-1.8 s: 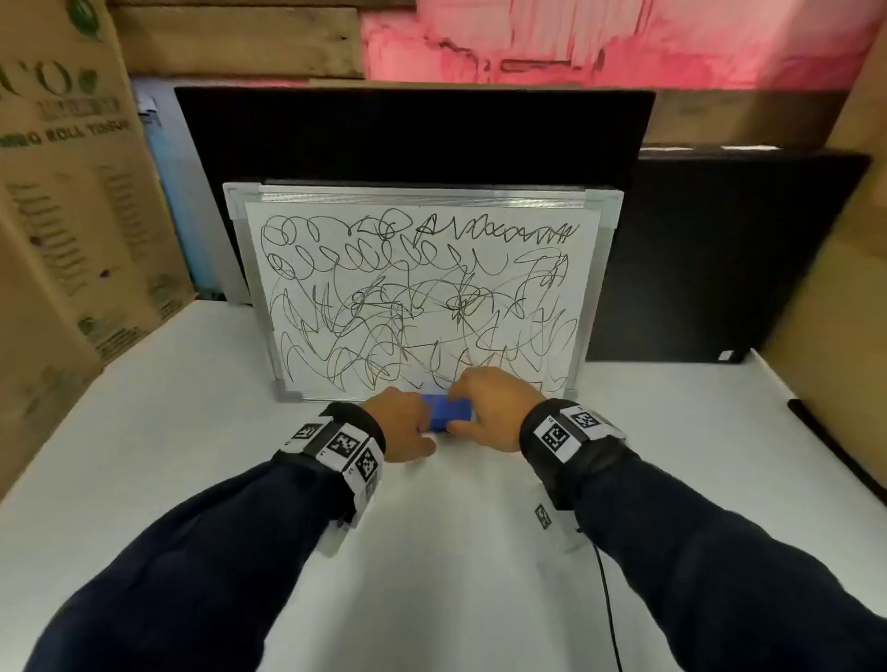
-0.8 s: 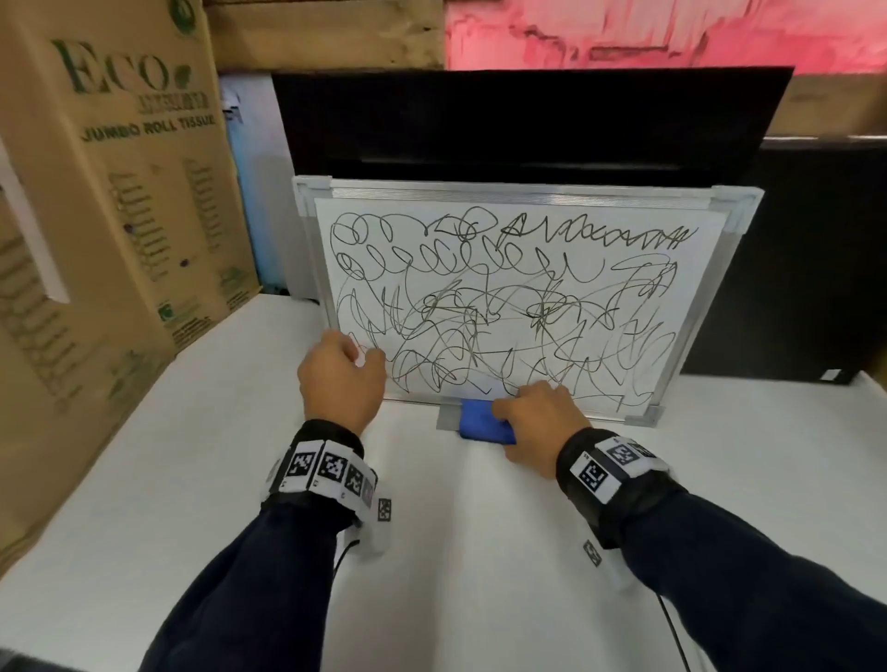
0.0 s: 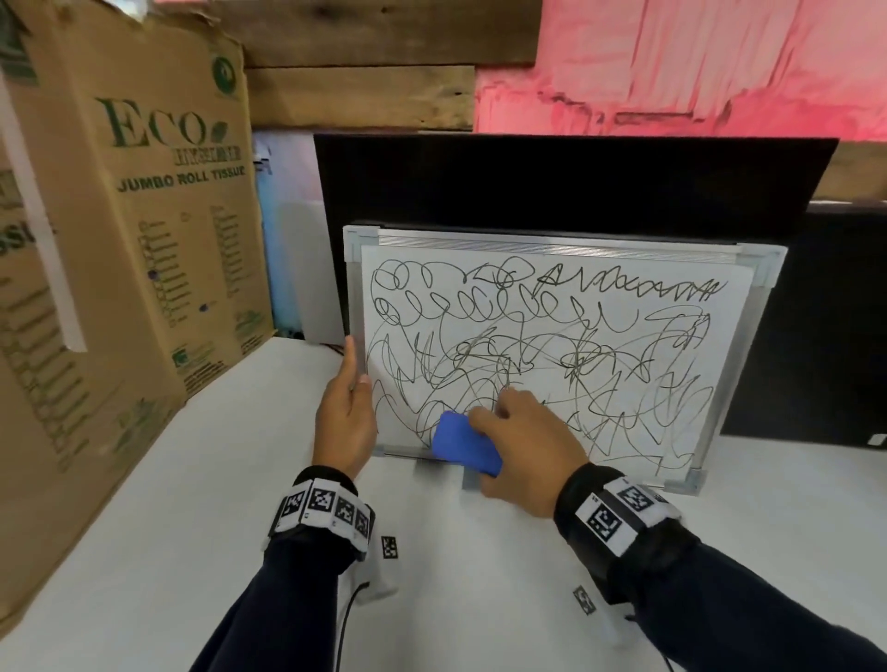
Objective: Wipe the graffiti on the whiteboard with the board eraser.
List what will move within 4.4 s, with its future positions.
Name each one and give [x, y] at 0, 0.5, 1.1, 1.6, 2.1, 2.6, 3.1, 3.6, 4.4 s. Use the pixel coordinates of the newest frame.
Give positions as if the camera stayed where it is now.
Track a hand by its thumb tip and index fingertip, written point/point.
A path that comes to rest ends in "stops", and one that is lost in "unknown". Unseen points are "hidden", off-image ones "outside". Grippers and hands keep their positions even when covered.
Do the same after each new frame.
blue board eraser: [470, 445] [395, 288] [398, 306] [396, 289] [424, 320] [424, 319] [438, 295] [482, 305] [529, 305]
left hand: [362, 375]/[350, 336] [354, 373]/[348, 331] [352, 365]/[353, 337] [343, 370]/[355, 337] [343, 369]/[358, 334] [347, 370]/[359, 335] [351, 369]/[360, 333] [351, 375]/[356, 335] [362, 368]/[355, 328]
right hand: [478, 476]/[476, 431] [412, 323]/[403, 291] [389, 340]/[399, 297] [376, 312]/[395, 268] [398, 327]/[425, 282] [400, 326]/[423, 283] [411, 302]/[441, 270] [455, 312]/[489, 288] [503, 308]/[540, 292]

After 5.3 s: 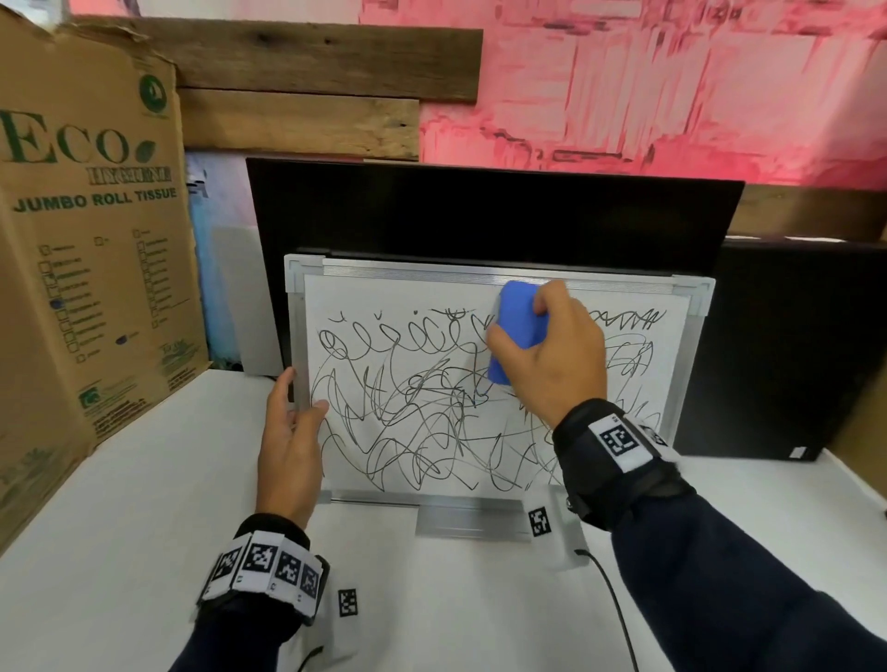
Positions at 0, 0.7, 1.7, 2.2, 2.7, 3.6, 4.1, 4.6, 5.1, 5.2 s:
blue board eraser: [518, 333] [566, 336] [594, 346] [635, 339] [666, 350] [650, 352] [616, 350] [596, 351] [575, 347] [567, 368]
left hand: [315, 399]/[293, 363] [323, 395]/[295, 364] [504, 290]/[523, 265] [501, 286]/[516, 278] [499, 288]/[519, 280] [502, 286]/[520, 276] [507, 282]/[522, 274] [513, 274]/[521, 271] [442, 266]/[460, 260] [437, 268]/[459, 261]
right hand: [491, 334]/[531, 326] [539, 335]/[578, 332] [569, 341]/[607, 332] [608, 334]/[645, 329] [638, 347]/[676, 342] [620, 350]/[655, 342] [590, 345]/[624, 335] [573, 347]/[605, 331] [551, 343]/[582, 324] [542, 363]/[575, 345]

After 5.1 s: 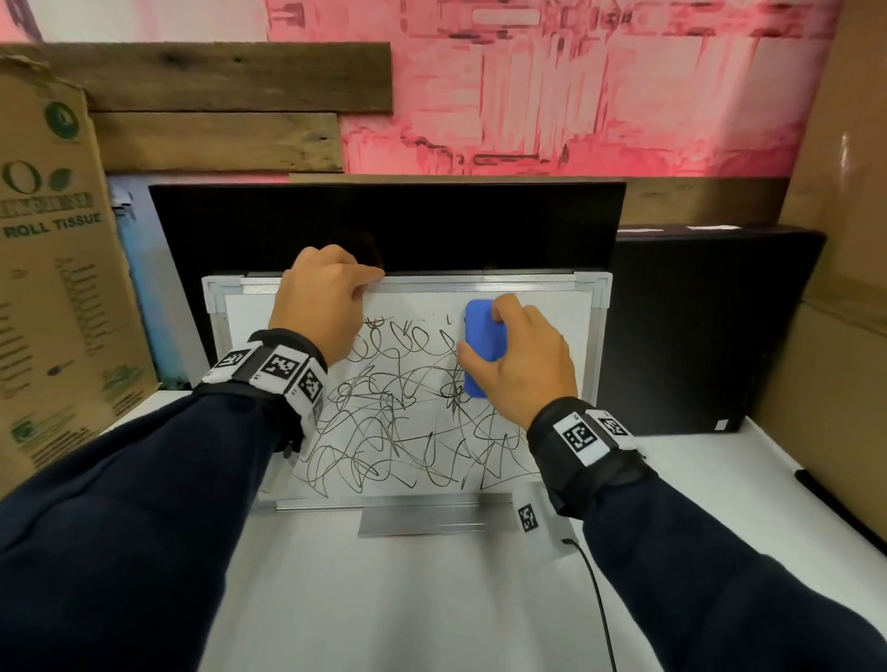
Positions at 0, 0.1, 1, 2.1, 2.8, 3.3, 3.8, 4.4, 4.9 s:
blue board eraser: [486, 348] [481, 368] [437, 361] [392, 375] [373, 371] [347, 355] [334, 378] [300, 359] [287, 382]
left hand: [356, 279]/[376, 271] [352, 282]/[375, 272] [203, 311]/[206, 311] [211, 322]/[223, 349] [212, 327]/[231, 348] [213, 328]/[231, 350] [209, 334]/[242, 342] [212, 333]/[246, 334] [216, 340]/[244, 338]
right hand: [463, 346]/[493, 326] [456, 366]/[488, 346] [413, 357]/[446, 338] [369, 374]/[399, 353] [348, 368]/[377, 347] [323, 351]/[353, 333] [311, 374]/[337, 351] [277, 355]/[308, 335] [260, 380]/[288, 356]

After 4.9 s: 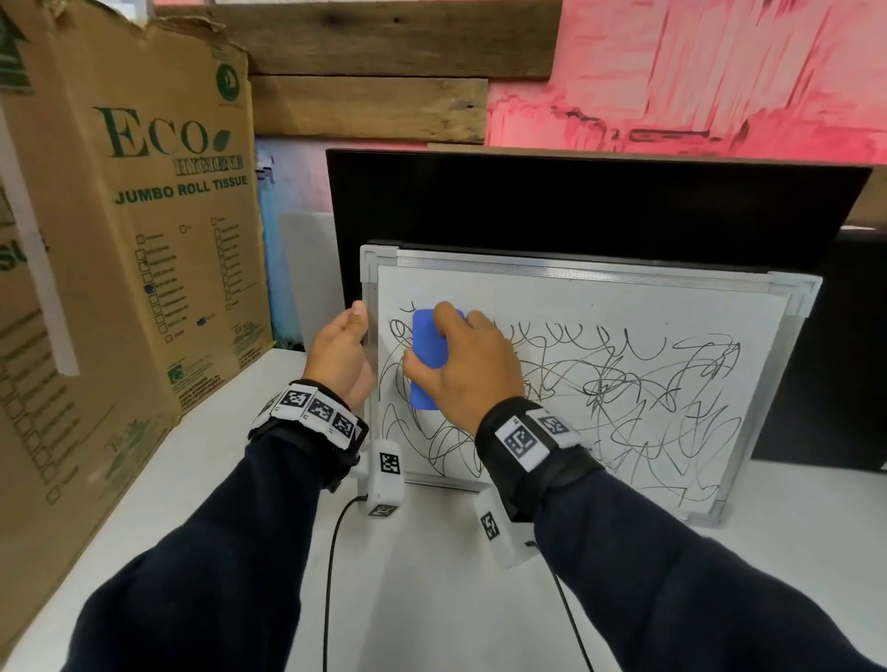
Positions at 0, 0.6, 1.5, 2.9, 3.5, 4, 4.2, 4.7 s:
blue board eraser: [434, 359] [408, 342] [398, 378] [437, 353] [474, 362] [499, 374] [516, 381] [550, 373]
left hand: [360, 308]/[382, 308] [363, 313]/[376, 314] [363, 315]/[378, 314] [363, 321]/[385, 319] [362, 321]/[380, 316] [363, 321]/[376, 315] [363, 322]/[375, 315] [359, 324]/[368, 320]
right hand: [410, 353]/[436, 332] [384, 338]/[414, 319] [372, 374]/[398, 348] [414, 350]/[443, 335] [449, 360]/[481, 348] [476, 368]/[510, 356] [491, 374]/[527, 363] [526, 364]/[562, 357]

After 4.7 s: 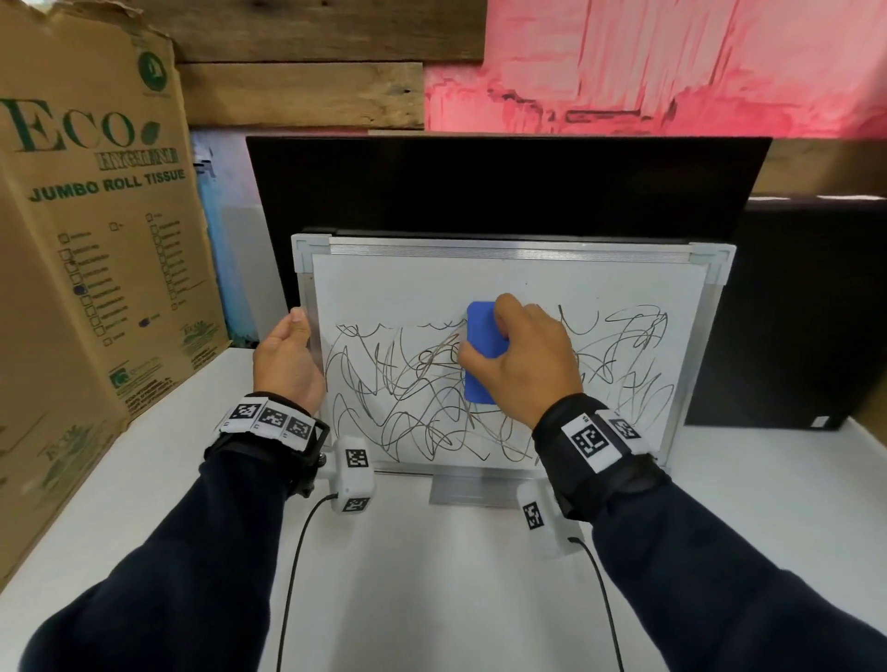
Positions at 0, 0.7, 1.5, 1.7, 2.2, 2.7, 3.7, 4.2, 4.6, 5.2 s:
blue board eraser: [488, 352] [546, 353] [627, 345] [672, 334] [693, 346] [683, 358] [677, 338] [663, 348] [665, 355] [672, 359]
left hand: [300, 315]/[312, 311] [303, 311]/[314, 306] [519, 449]/[514, 421] [556, 357]/[543, 300] [571, 292]/[588, 242] [570, 299]/[588, 242] [564, 298]/[594, 240] [561, 299]/[592, 242] [560, 295]/[593, 241] [554, 294]/[593, 244]
right hand: [464, 345]/[499, 336] [522, 347]/[562, 345] [600, 344]/[639, 321] [647, 339]/[682, 317] [660, 359]/[694, 326] [643, 385]/[680, 338] [647, 361]/[675, 317] [632, 373]/[660, 329] [638, 379]/[665, 337] [646, 380]/[681, 334]

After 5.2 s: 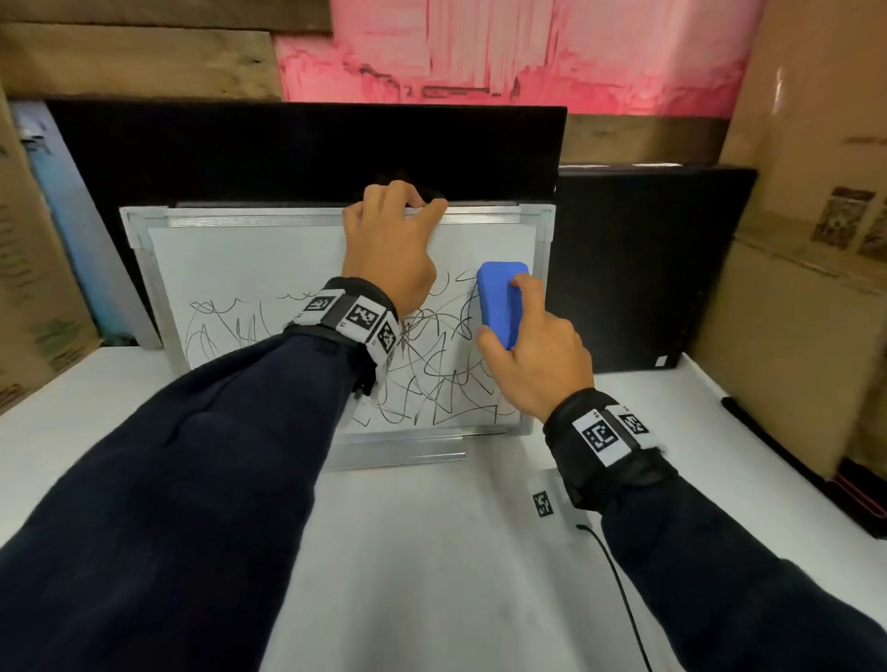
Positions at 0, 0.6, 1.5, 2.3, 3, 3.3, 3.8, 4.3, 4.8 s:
blue board eraser: [504, 308] [513, 305] [488, 319] [465, 319] [461, 323] [451, 315] [422, 330] [398, 318] [361, 317]
left hand: [401, 256]/[435, 209] [407, 259]/[436, 203] [374, 289]/[392, 227] [399, 465]/[410, 466] [398, 460]/[396, 466] [316, 338]/[325, 343] [171, 325]/[164, 311] [165, 334]/[180, 331] [173, 347]/[191, 339]
right hand: [483, 328]/[513, 286] [487, 321]/[514, 273] [464, 341]/[489, 293] [444, 340]/[471, 301] [438, 343]/[464, 305] [426, 337]/[454, 296] [396, 351]/[424, 314] [368, 341]/[398, 302] [330, 344]/[360, 305]

